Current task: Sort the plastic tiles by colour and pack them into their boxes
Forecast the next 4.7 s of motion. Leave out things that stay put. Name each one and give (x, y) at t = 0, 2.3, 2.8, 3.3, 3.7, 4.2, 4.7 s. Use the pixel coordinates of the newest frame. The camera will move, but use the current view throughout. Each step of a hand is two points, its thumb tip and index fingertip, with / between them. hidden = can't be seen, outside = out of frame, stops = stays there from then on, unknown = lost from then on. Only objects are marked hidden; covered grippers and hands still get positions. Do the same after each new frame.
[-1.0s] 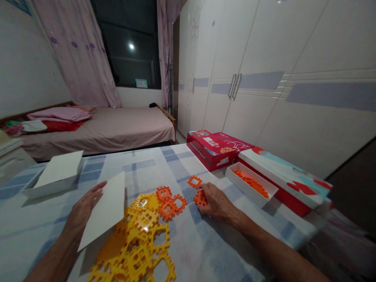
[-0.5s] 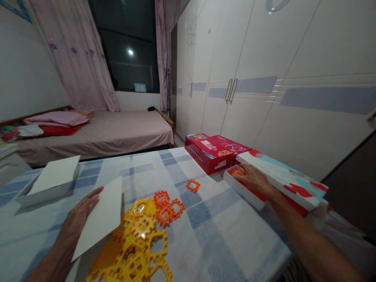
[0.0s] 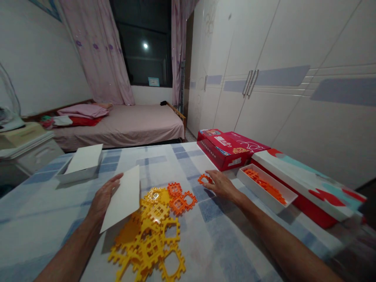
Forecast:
white light-bulb packaging card: (123, 197) hidden (123, 200) (125, 197) (125, 197) (123, 199) (136, 188)
bunch of orange tiles: (183, 203) (263, 181) (255, 175) (252, 173) hidden hidden hidden
orange lattice tile: (175, 189) (175, 189) (175, 189) (175, 189) (175, 189) (234, 170) hidden
right hand: (205, 184)/(204, 174) (265, 183)/(266, 178) (253, 178)/(252, 176) (249, 170)/(245, 169) (179, 194)/(174, 181) (233, 175)/(232, 166) (239, 191)/(236, 180)

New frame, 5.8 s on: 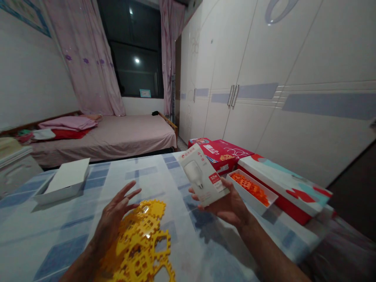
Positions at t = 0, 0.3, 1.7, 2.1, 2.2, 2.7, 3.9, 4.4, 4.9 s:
white light-bulb packaging card: (203, 174) (217, 205) (252, 186) (245, 188) stops
white card with blue label: (69, 174) (69, 174) (69, 174) (69, 174) (69, 174) (67, 172) (207, 189) (140, 163) (114, 185)
shallow white box with grey interior: (60, 193) (60, 193) (60, 193) (60, 193) (60, 193) (67, 186) (206, 213) (202, 209) (209, 196)
left hand: (131, 197)/(134, 183) (126, 196)/(129, 188) (129, 196)/(131, 191) (124, 194)/(126, 188) (112, 190)/(115, 183) (66, 196)/(69, 190) (223, 212)/(214, 192) (139, 174)/(142, 174) (112, 191)/(115, 193)
right hand: (220, 177)/(197, 181) (231, 205)/(220, 201) (252, 195)/(249, 183) unknown

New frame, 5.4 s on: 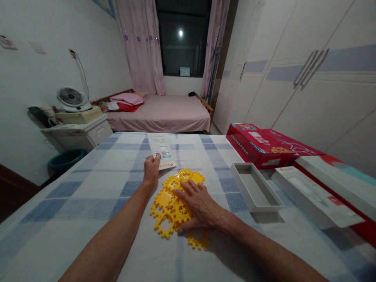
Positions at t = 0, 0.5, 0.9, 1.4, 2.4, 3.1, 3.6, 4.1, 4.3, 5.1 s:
small bunch of yellow tiles: hidden (190, 194) (190, 192) (205, 183) (251, 186) (251, 186) (251, 186) hidden hidden hidden
bunch of yellow tiles: hidden hidden hidden (179, 185) (180, 192) (191, 197) (214, 174) (252, 189) (258, 193) (258, 193)
stack of yellow window and solid tiles: hidden hidden hidden hidden hidden hidden (194, 194) (194, 194) (195, 193) (183, 202)
yellow arch frame tile: hidden hidden hidden (203, 208) hidden (208, 219) stops
right hand: (179, 236)/(173, 192) (189, 209)/(186, 180) (184, 209)/(182, 190) (206, 184)/(198, 176) (173, 208)/(175, 184) (185, 204)/(189, 191) (208, 178)/(214, 173) (237, 177)/(237, 173) (198, 202)/(196, 182) (185, 208)/(184, 200)

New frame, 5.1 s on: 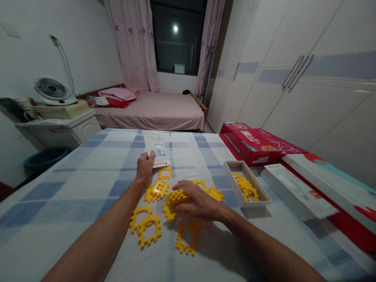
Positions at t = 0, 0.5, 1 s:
stack of yellow window and solid tiles: (175, 201) (171, 212) (247, 166)
yellow window tile: (169, 212) (175, 218) (175, 218)
right hand: (177, 206)/(176, 198) (181, 210)/(174, 206) (248, 168)/(248, 165)

